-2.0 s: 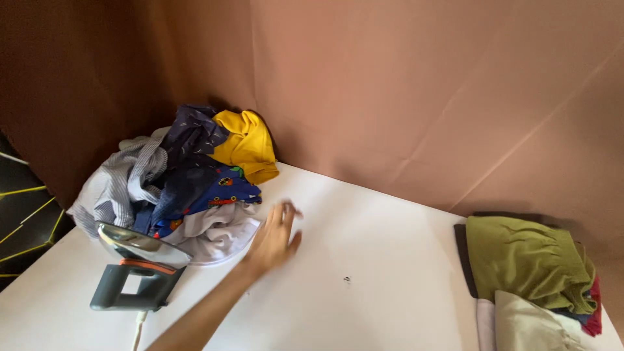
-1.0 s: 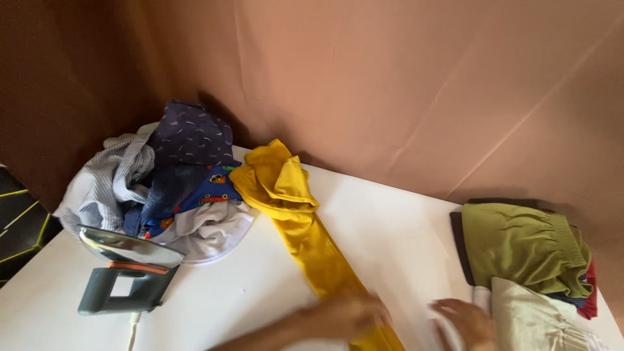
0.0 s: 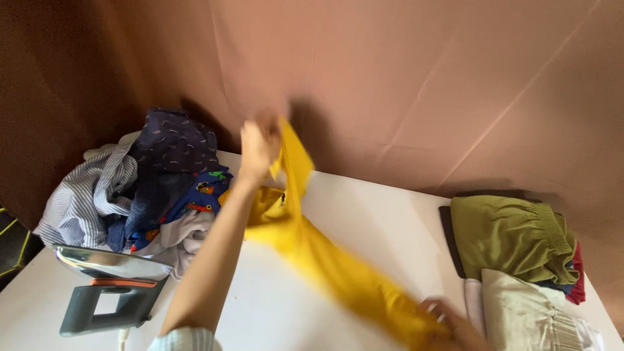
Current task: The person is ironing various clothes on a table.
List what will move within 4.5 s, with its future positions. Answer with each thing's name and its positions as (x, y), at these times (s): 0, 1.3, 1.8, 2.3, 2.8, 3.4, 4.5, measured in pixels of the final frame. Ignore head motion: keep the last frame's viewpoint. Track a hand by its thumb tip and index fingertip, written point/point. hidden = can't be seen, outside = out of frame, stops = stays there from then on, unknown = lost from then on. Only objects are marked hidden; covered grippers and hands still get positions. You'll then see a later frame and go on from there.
mustard yellow trousers: (314, 249) (323, 235) (317, 252) (316, 253) (319, 262) (312, 265) (308, 265)
left hand: (276, 128)/(276, 121) (280, 219)/(281, 216) (269, 216)/(274, 201) (267, 215)/(272, 198) (263, 227)/(266, 209) (271, 225)/(274, 208) (213, 264)/(213, 246)
right hand: outside/(426, 329) (380, 280)/(378, 259) (333, 324)/(343, 316) (346, 326)/(353, 312) (360, 340)/(366, 325) (401, 299)/(405, 280) (447, 287)/(445, 274)

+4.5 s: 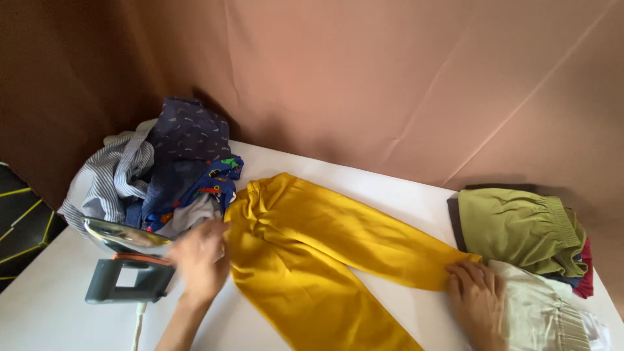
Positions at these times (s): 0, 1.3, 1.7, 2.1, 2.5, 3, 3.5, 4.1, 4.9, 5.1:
mustard yellow trousers: (317, 253) (325, 268) (324, 261) (327, 270) (318, 268) (308, 263) (312, 277) (315, 275) (319, 286) (319, 280)
grey and chrome clothes iron: (132, 261) (310, 220) (308, 215) (316, 231) (308, 230) (274, 206) (341, 245) (342, 239) (337, 262) (326, 241)
left hand: (223, 250)/(224, 232) (316, 199)/(307, 193) (334, 197)/(318, 187) (347, 231)/(337, 213) (338, 223)/(324, 208) (295, 185)/(276, 178) (374, 242)/(361, 230) (369, 241)/(357, 224) (362, 262)/(352, 241) (354, 239)/(345, 221)
right hand: (455, 279)/(453, 267) (450, 286)/(455, 273) (450, 289)/(457, 277) (451, 290)/(460, 277) (456, 288)/(460, 281) (438, 284)/(450, 283) (460, 291)/(463, 305) (449, 297)/(449, 299) (452, 293)/(458, 287) (451, 291)/(458, 287)

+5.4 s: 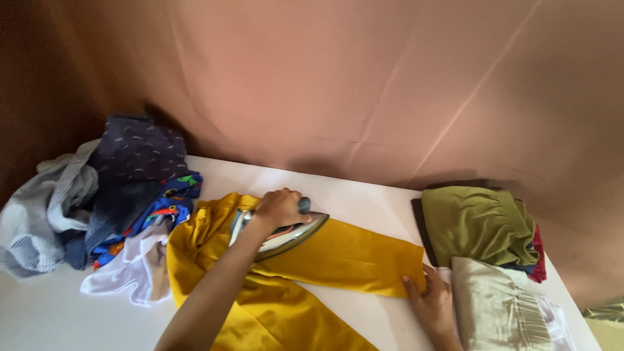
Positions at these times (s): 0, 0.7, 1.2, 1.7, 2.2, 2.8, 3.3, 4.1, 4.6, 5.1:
mustard yellow trousers: (283, 275) (267, 274) (271, 270) (276, 268) (274, 269) (274, 272) (275, 271) (275, 271) (278, 277) (277, 278)
grey and chrome clothes iron: (281, 230) (230, 220) (253, 223) (300, 226) (299, 224) (317, 236) (346, 241) (369, 257) (308, 236) (278, 242)
left hand: (308, 220)/(296, 204) (253, 204)/(239, 192) (274, 212)/(265, 203) (332, 223)/(318, 211) (331, 221)/(316, 209) (348, 230)/(335, 215) (378, 235)/(362, 221) (399, 256)/(384, 241) (339, 229)/(323, 215) (310, 236)/(297, 221)
right hand: (405, 276)/(417, 262) (390, 291)/(395, 270) (404, 277)/(412, 265) (409, 276)/(414, 265) (410, 280)/(414, 263) (411, 281)/(417, 264) (410, 281)/(417, 266) (412, 278)/(423, 272) (414, 281)/(416, 277) (413, 282)/(418, 277)

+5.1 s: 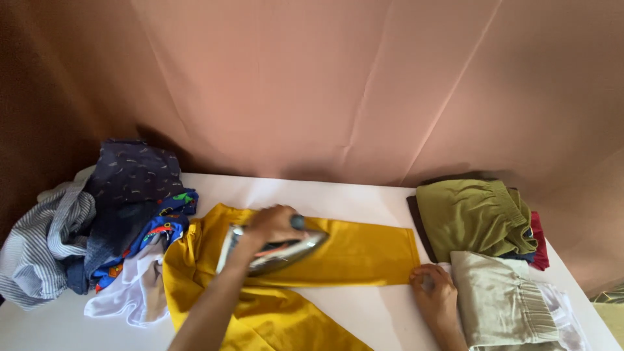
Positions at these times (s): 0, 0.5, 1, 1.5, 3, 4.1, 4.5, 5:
mustard yellow trousers: (278, 283) (285, 278) (272, 278) (271, 285) (266, 289) (300, 302) (287, 299) (290, 305)
grey and chrome clothes iron: (275, 247) (329, 243) (252, 234) (261, 237) (236, 241) (303, 272) (229, 233) (262, 276)
left hand: (305, 239)/(293, 224) (358, 237)/(343, 223) (278, 219)/(261, 208) (288, 222)/(276, 213) (261, 222)/(245, 216) (328, 269)/(318, 251) (252, 208)/(234, 201) (292, 266)/(276, 253)
right hand: (415, 276)/(419, 271) (425, 276)/(422, 263) (409, 279)/(407, 265) (402, 276)/(406, 269) (397, 288)/(398, 288) (422, 323)/(419, 297) (410, 326)/(408, 301) (379, 304)/(377, 275)

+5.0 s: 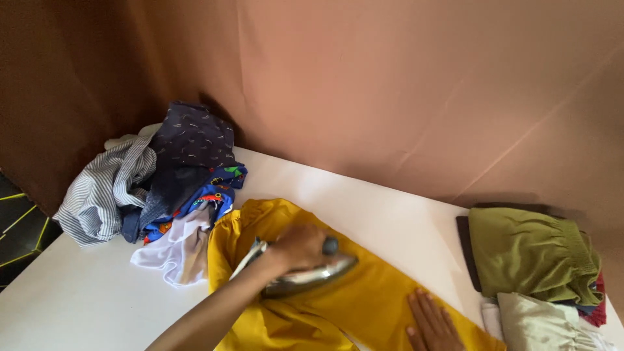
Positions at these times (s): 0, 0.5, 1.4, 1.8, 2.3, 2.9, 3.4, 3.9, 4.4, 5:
mustard yellow trousers: (317, 302) (312, 284) (312, 293) (313, 292) (314, 288) (308, 268) (312, 269) (311, 265) (314, 262) (320, 265)
grey and chrome clothes iron: (302, 268) (299, 226) (301, 243) (301, 249) (296, 231) (287, 216) (294, 229) (302, 230) (302, 207) (302, 207)
left hand: (335, 266)/(318, 249) (328, 221)/(314, 210) (328, 241)/(316, 228) (331, 247)/(315, 237) (321, 222)/(306, 211) (312, 204)/(299, 194) (319, 223)/(305, 213) (330, 222)/(316, 209) (328, 195)/(312, 182) (328, 196)/(313, 185)
right hand: (410, 326)/(413, 295) (412, 294)/(413, 264) (413, 305)/(418, 271) (424, 298)/(431, 280) (436, 289)/(442, 275) (424, 259)/(428, 243) (413, 315)/(419, 283) (393, 348)/(411, 285) outside/(412, 290) outside/(421, 284)

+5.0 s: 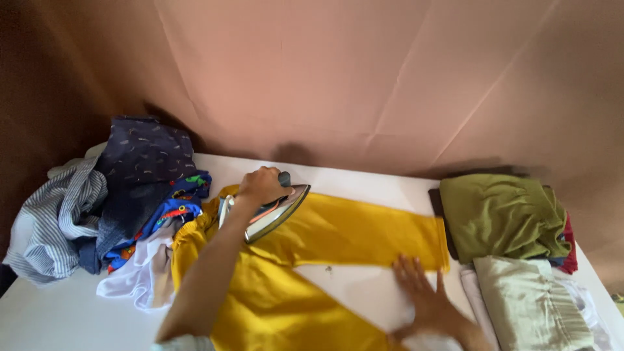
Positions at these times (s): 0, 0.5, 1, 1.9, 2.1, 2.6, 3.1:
mustard yellow trousers: (293, 265) (315, 258) (299, 245) (293, 245) stops
grey and chrome clothes iron: (267, 209) (279, 295) (226, 250) (329, 304) (289, 303) (281, 280) (367, 264)
left hand: (292, 192)/(275, 184) (306, 290)/(294, 271) (261, 240)/(242, 227) (354, 307)/(341, 291) (311, 309)/(302, 294) (312, 276)/(295, 265) (405, 260)/(385, 250)
right hand: (393, 339)/(396, 265) (408, 277)/(405, 241) (422, 315)/(420, 289) (429, 313)/(429, 284) (429, 312)/(429, 283) (427, 313)/(432, 284) (431, 309)/(437, 281)

